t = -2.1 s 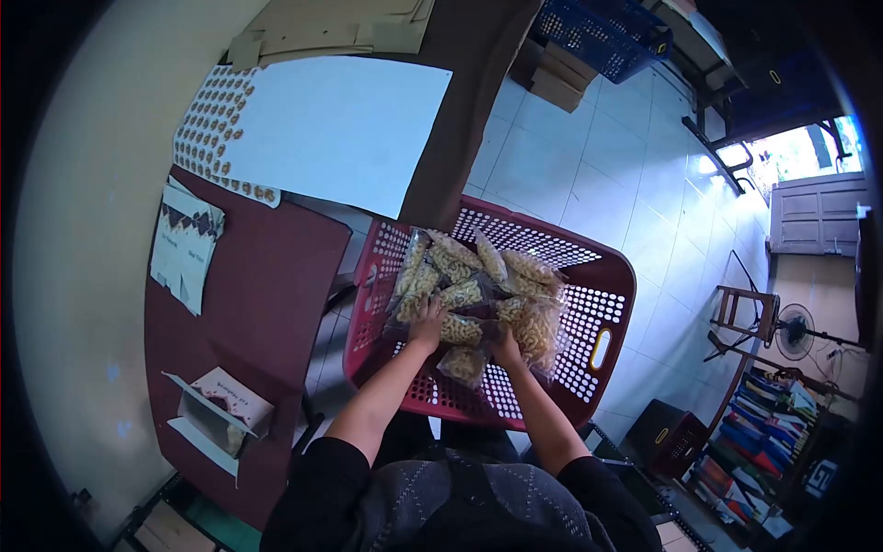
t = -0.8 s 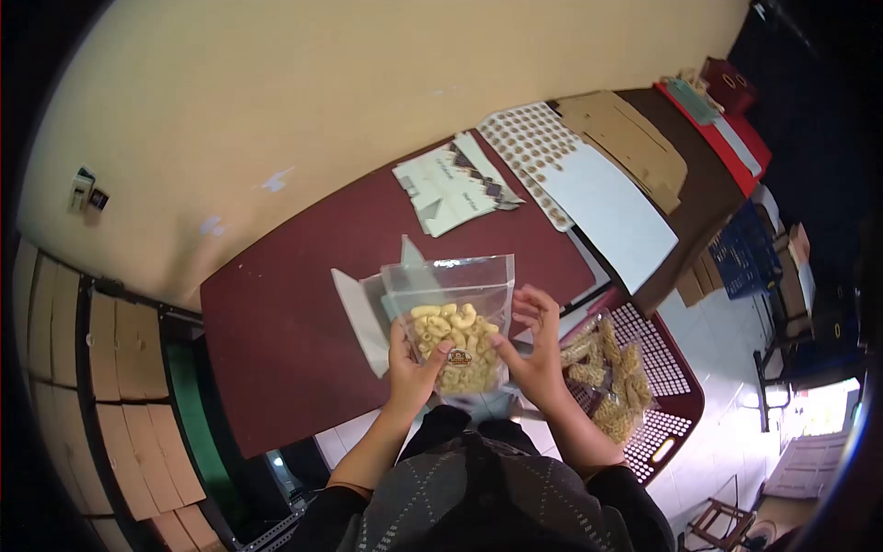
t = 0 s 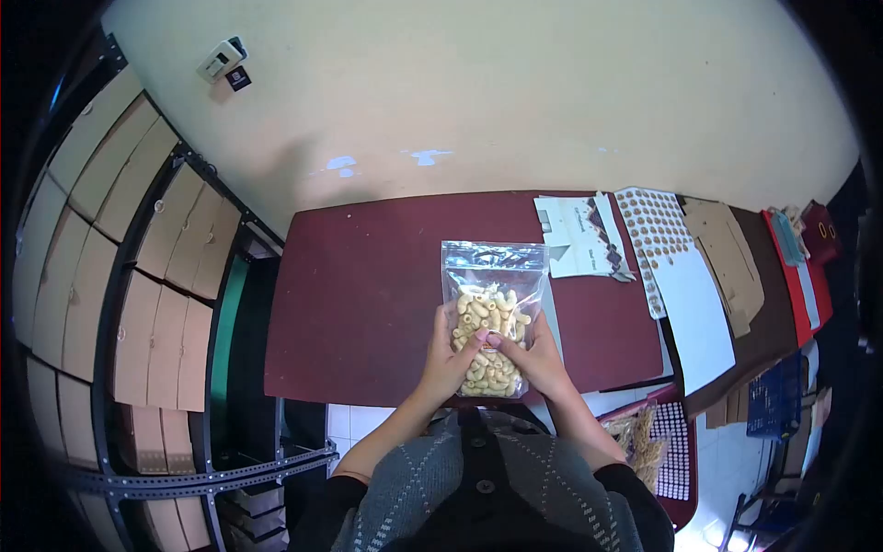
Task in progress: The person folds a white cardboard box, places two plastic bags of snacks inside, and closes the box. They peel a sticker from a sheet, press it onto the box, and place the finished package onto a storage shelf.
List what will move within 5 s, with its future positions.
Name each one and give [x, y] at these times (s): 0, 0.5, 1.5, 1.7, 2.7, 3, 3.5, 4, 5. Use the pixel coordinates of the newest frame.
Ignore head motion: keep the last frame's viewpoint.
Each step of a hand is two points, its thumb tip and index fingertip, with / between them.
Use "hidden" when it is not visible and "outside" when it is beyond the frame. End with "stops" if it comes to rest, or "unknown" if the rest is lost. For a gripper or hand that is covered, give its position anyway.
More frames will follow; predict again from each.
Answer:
clear plastic snack bag: [491, 322] [524, 297] [534, 325] [562, 292] [529, 325] [550, 284] [541, 317] [531, 320] [526, 310]
left hand: [483, 330]/[466, 306] [529, 335]/[498, 273] [513, 314]/[522, 303] [510, 284]/[502, 239] [496, 283]/[518, 286] [546, 306]/[539, 260] [543, 317]/[546, 304] [521, 300]/[526, 291] [523, 327]/[526, 305]
right hand: [494, 336]/[511, 297] [533, 296]/[542, 272] [567, 312]/[552, 312] [609, 278]/[592, 268] [570, 289]/[545, 286] [587, 279]/[587, 250] [564, 314]/[560, 272] [554, 308]/[546, 293] [550, 334]/[544, 276]

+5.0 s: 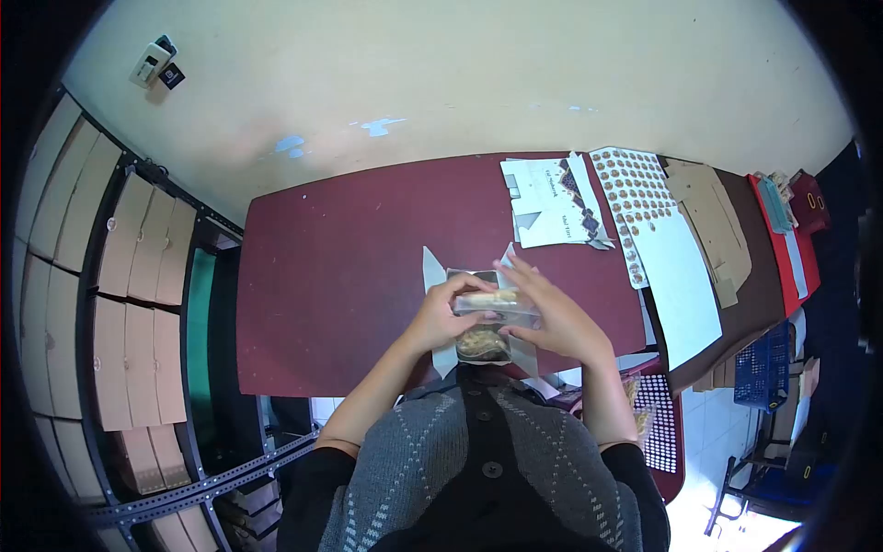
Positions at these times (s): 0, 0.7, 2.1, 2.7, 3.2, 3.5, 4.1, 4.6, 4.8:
white cardboard box: [480, 320] [475, 316] [477, 318] [484, 318] [484, 318] [483, 319] [451, 309] stops
clear plastic snack bag: [486, 299] [471, 293] [464, 307] [468, 331] [469, 330] [492, 342] [520, 343] hidden hidden
left hand: [485, 317]/[487, 292] [462, 328]/[413, 265] [454, 333]/[429, 288] [460, 335]/[437, 297] [453, 319]/[431, 284] [496, 347]/[493, 318] [563, 360]/[581, 328] [597, 427]/[608, 411] [590, 420]/[602, 411]
right hand: [514, 327]/[504, 263] [489, 306]/[480, 282] [477, 311]/[473, 302] [483, 338]/[466, 321] [488, 322]/[474, 298] [536, 325]/[522, 304] [621, 444]/[626, 435] [602, 461]/[602, 458] [594, 451]/[590, 451]

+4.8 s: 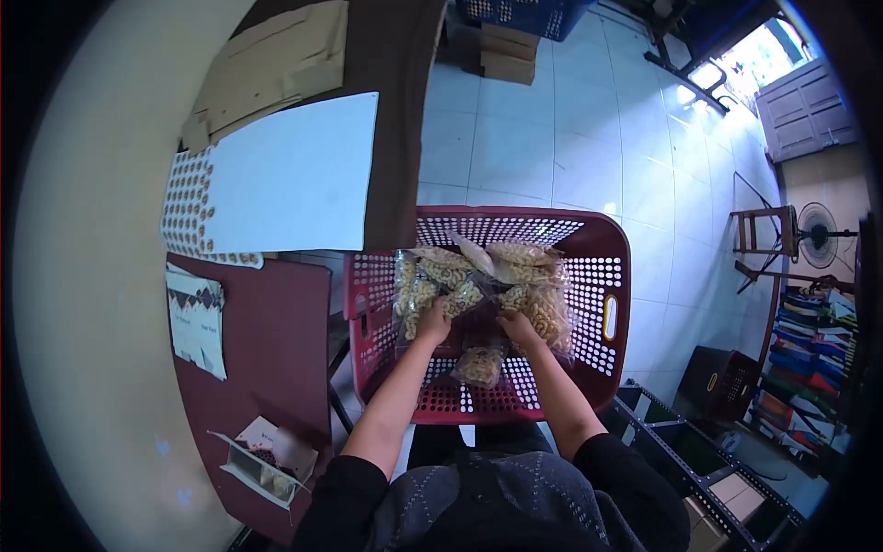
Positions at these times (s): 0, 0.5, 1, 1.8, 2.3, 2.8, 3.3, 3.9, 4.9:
clear plastic snack bag: [419, 304] [412, 303] [445, 336] [227, 466] [238, 500] [227, 497] [226, 494] [230, 509] [256, 519]
left hand: [446, 317]/[443, 294] [420, 325]/[403, 293] [417, 346]/[418, 337] [224, 510]/[213, 492] [234, 538]/[226, 522] [235, 534]/[215, 519] [241, 527]/[212, 520] [228, 541]/[221, 523] [234, 548]/[231, 534]
right hand: [495, 317]/[498, 314] [424, 307]/[418, 284] [463, 328]/[458, 322] [246, 494]/[240, 476] [231, 526]/[224, 509] [214, 528]/[206, 506] [206, 523]/[202, 506] outside/[198, 524] [220, 532]/[224, 525]

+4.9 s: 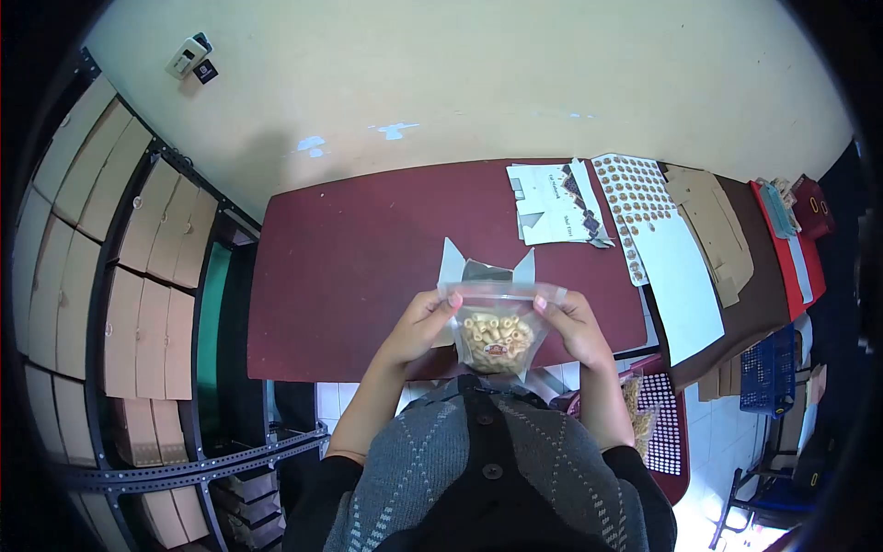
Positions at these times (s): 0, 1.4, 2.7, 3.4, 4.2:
white cardboard box: [486, 283] [486, 283] [486, 283] [486, 283] [491, 307]
clear plastic snack bag: [497, 331] [507, 281] [498, 288] [492, 278] [484, 282]
left hand: [470, 306]/[488, 300] [511, 331]/[502, 263] [470, 270]/[489, 239] [497, 289]/[505, 263] [467, 299]/[459, 269]
right hand: [535, 302]/[515, 298] [536, 281]/[529, 262] [529, 280]/[520, 266] [513, 287]/[498, 253] [496, 297]/[492, 286]

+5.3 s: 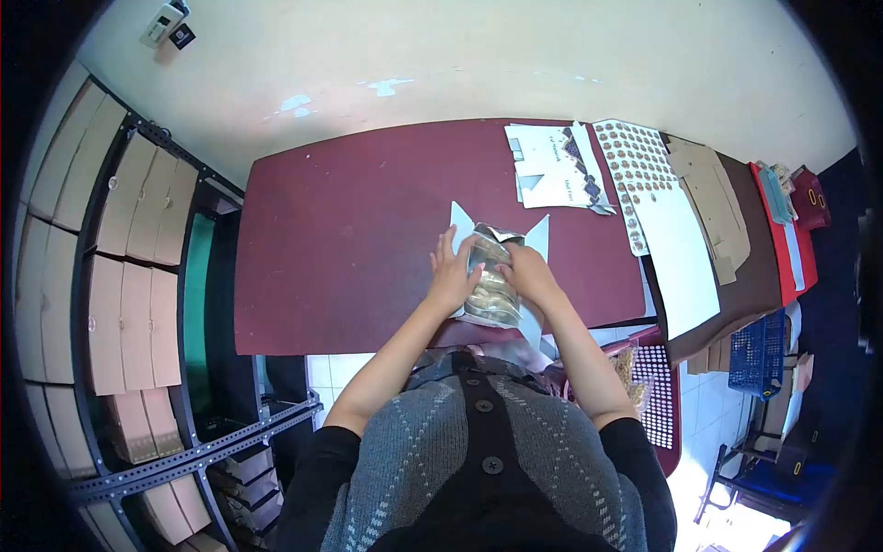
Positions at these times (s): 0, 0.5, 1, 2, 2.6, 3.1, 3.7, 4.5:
white cardboard box: [497, 279] [499, 280] [501, 283] [505, 285] [515, 275] [506, 276] [492, 282] [491, 280]
clear plastic snack bag: [491, 254] [482, 257] [482, 266] [481, 276] [493, 266] [493, 266] [482, 254] [493, 256]
left hand: [480, 268]/[472, 235] [469, 256]/[457, 236] [467, 258]/[460, 238] [468, 264]/[462, 244] [484, 270]/[476, 254] [464, 255]/[449, 241] [465, 260]/[451, 241] [458, 261]/[428, 238]
right hand: [499, 268]/[506, 252] [494, 268]/[481, 251] [493, 275]/[476, 256] [475, 278]/[473, 272] [527, 267]/[512, 262] [508, 281]/[501, 256] [495, 260]/[494, 252] [493, 309]/[493, 294]

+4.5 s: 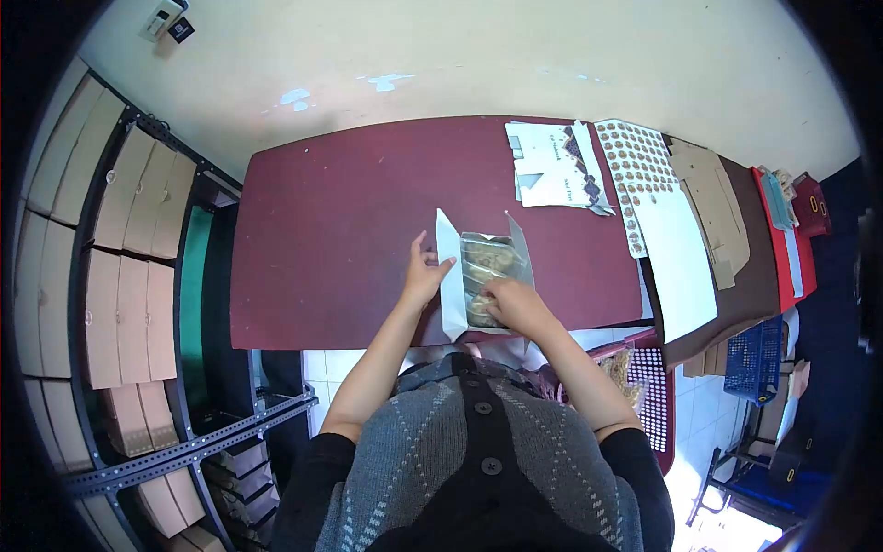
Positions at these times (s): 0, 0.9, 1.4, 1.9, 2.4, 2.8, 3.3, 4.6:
left hand: [454, 260]/[424, 235] [452, 258]/[446, 242] [472, 261]/[464, 246] [471, 263]/[464, 245] [486, 281]/[482, 246] [487, 279]/[483, 244] [490, 329]/[485, 249] [507, 305]/[514, 277]
right hand: [488, 309]/[488, 294] [519, 267]/[518, 265] [511, 260]/[509, 257] [499, 265]/[489, 240] [500, 295]/[493, 273] [502, 317]/[503, 310] [499, 306]/[501, 286] [532, 283]/[535, 256]

